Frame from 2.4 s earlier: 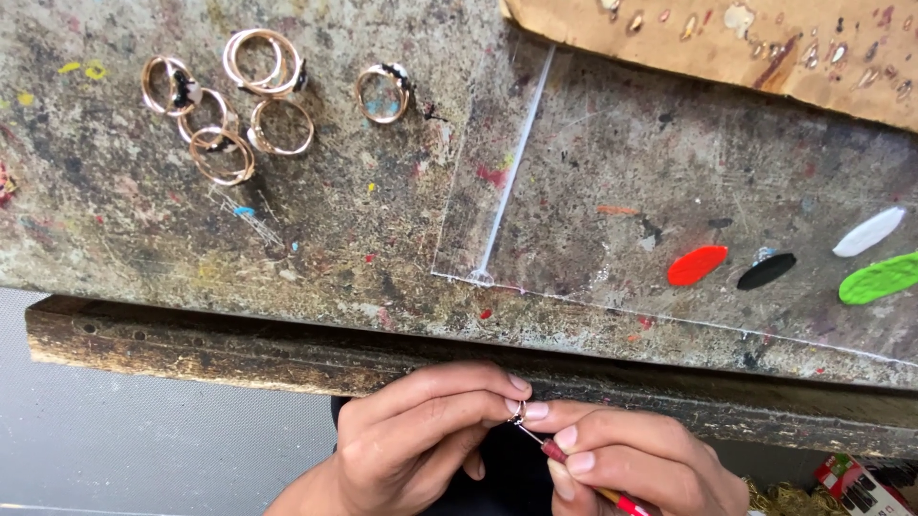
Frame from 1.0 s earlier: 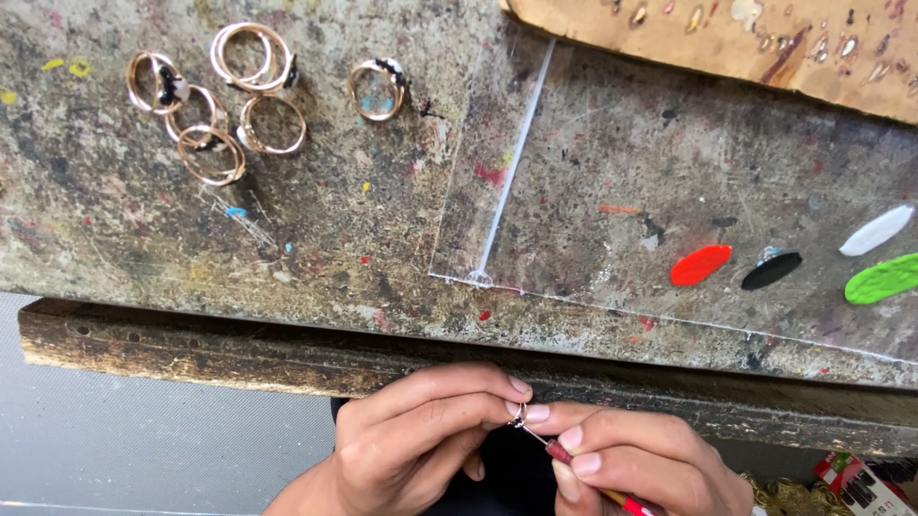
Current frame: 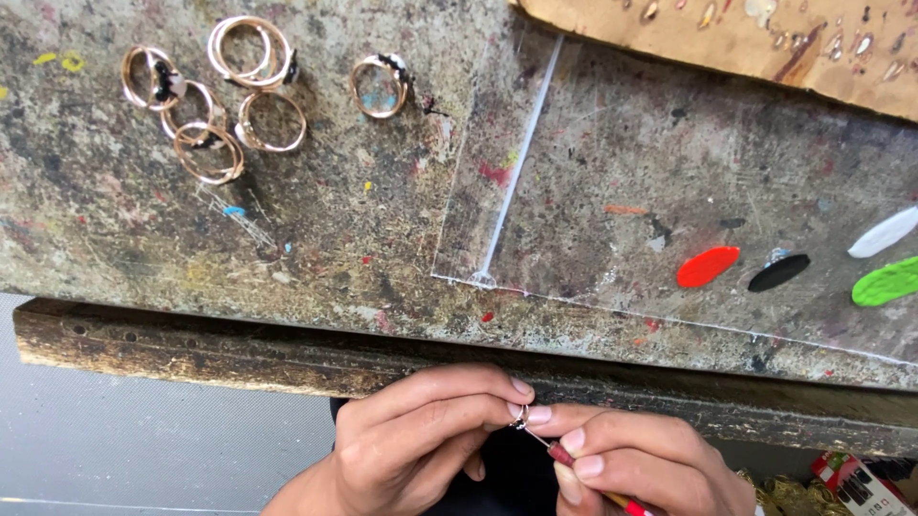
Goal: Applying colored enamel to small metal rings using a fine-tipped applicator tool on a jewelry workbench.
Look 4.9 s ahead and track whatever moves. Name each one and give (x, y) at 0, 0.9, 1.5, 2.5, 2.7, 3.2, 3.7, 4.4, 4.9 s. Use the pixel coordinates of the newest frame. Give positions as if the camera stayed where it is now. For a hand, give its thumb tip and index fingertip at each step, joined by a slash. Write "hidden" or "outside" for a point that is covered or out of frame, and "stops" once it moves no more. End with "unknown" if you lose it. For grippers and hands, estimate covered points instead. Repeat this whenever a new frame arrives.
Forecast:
small rose-gold ring: (521, 416) (521, 416) (522, 417) (521, 457) (526, 460) (457, 385) (386, 317) (482, 378) (567, 451)
red fine-tipped applicator tool: (607, 493) (603, 495) (609, 496) outside outside outside outside outside outside
left hand: (491, 422)/(512, 409) (489, 421)/(510, 405) (487, 420)/(514, 406) (486, 438)/(516, 457) (485, 442)/(517, 461) (447, 396)/(459, 388) (385, 323)/(396, 311) (482, 381)/(482, 378) (560, 450)/(571, 449)
right hand: (569, 481)/(582, 467) (557, 475)/(573, 468) (570, 483)/(583, 469) outside outside outside outside outside outside

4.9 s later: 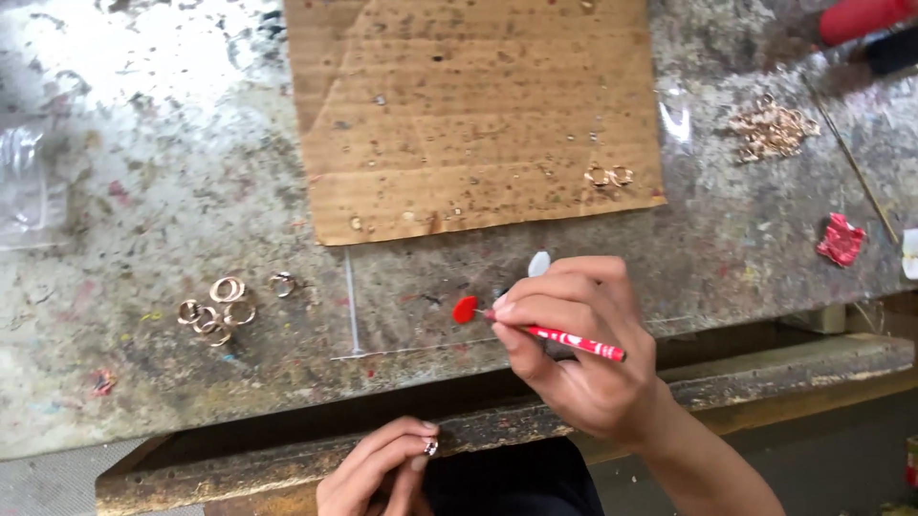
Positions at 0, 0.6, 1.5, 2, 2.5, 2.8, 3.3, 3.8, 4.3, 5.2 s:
small rose-gold ring: (430, 446) (419, 447) (406, 446) stops
red fine-tipped applicator tool: (552, 334) (541, 336) (463, 473) stops
left hand: (427, 446)/(432, 444) (411, 443)/(420, 450) (390, 453)/(401, 441) stops
right hand: (504, 327)/(508, 316) (485, 322)/(494, 315) (426, 463)/(438, 462) (435, 467)/(442, 463) (435, 466)/(441, 464) (435, 469)/(441, 464) (435, 470)/(441, 464) (435, 469)/(441, 464) (436, 472)/(443, 465) (437, 481)/(445, 467)

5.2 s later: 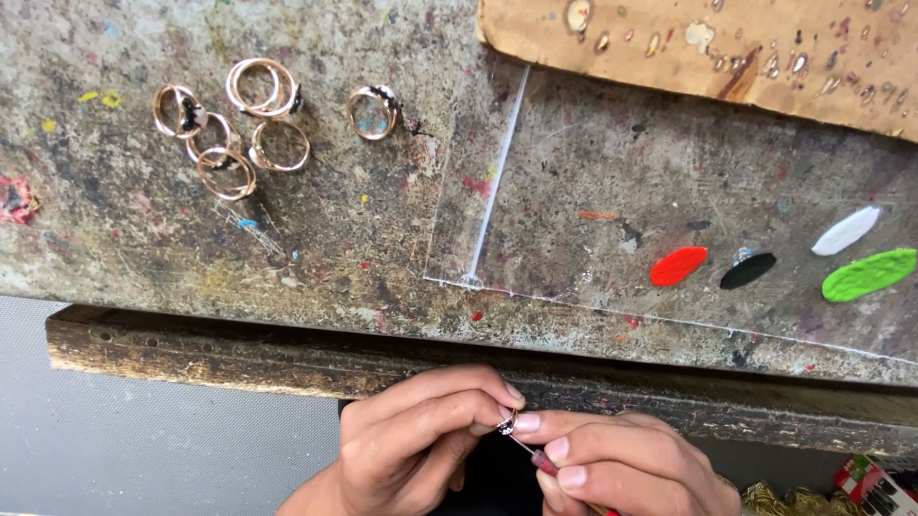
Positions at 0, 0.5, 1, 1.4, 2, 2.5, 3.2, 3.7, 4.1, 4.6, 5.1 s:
right hand: (537, 483)/(565, 482) (535, 485)/(565, 477) (543, 496)/(566, 478) (542, 495)/(566, 480) (538, 491)/(565, 477) (545, 494)/(570, 472) (560, 505)/(566, 473) (551, 498)/(565, 470) stops

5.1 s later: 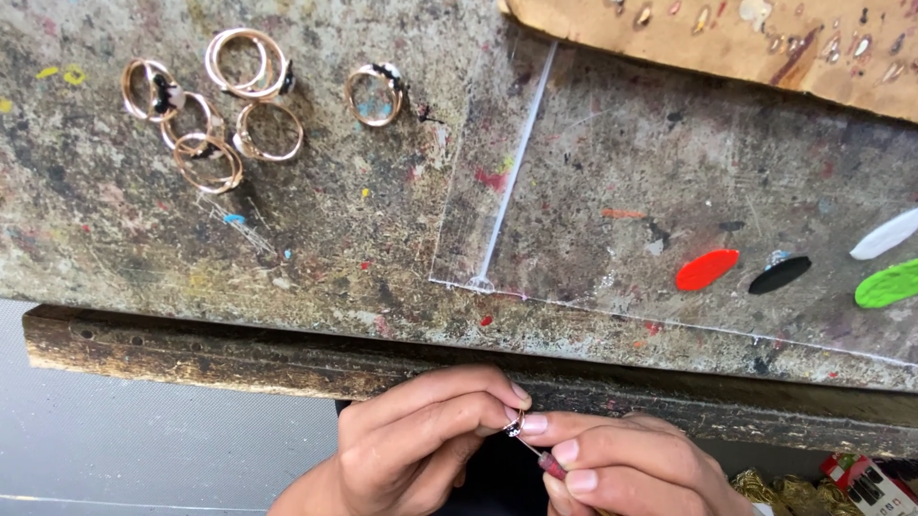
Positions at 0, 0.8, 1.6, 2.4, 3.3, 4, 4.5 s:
small rose-gold ring: (515, 424) (515, 424) (515, 427) (530, 462) (549, 513) (525, 464) (524, 447)
red fine-tipped applicator tool: (591, 502) (591, 500) (595, 507) outside outside outside outside
left hand: (485, 425)/(507, 417) (488, 421)/(506, 415) (484, 427)/(508, 419) (503, 466)/(523, 453) (528, 504)/(543, 500) (498, 464)/(521, 463) (496, 448)/(517, 447)
right hand: (556, 505)/(577, 484) (553, 504)/(573, 482) (555, 504)/(580, 493) (563, 476)/(590, 485) outside outside outside

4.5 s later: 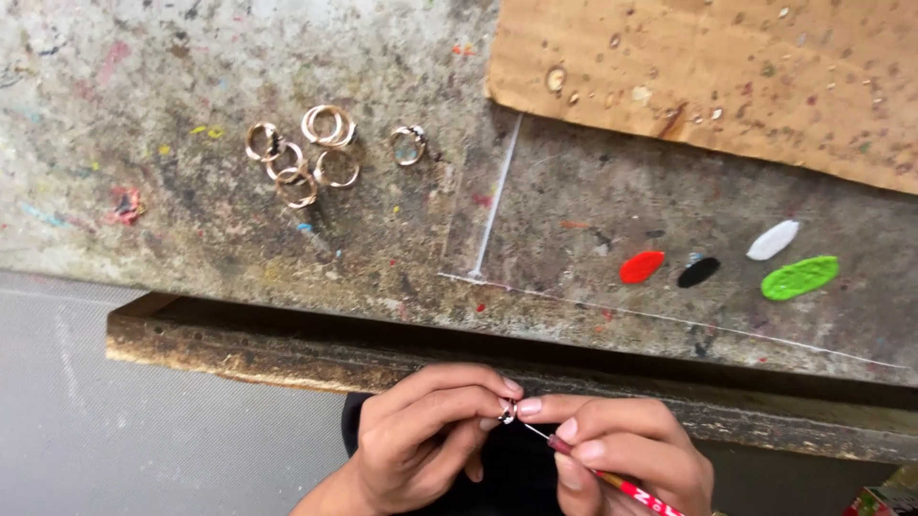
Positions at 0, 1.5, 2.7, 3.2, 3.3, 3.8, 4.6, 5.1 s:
small rose-gold ring: (508, 410) (508, 403) (504, 401) (503, 399) (503, 399) (503, 398) (504, 387) (503, 385)
red fine-tipped applicator tool: (607, 477) (603, 473) (579, 464) (577, 464) (577, 464) (576, 463) (572, 456) (567, 449)
left hand: (486, 412)/(502, 410) (486, 409)/(501, 400) (482, 405)/(499, 396) (481, 404)/(498, 396) (481, 404)/(499, 395) (480, 402)/(499, 395) (478, 394)/(497, 381) (479, 393)/(498, 380)
right hand: (572, 459)/(592, 454) (547, 456)/(572, 452) (542, 446)/(557, 443) (542, 448)/(555, 444) (542, 450)/(556, 446) (545, 453)/(557, 443) (539, 440)/(556, 434) (537, 433)/(552, 427)

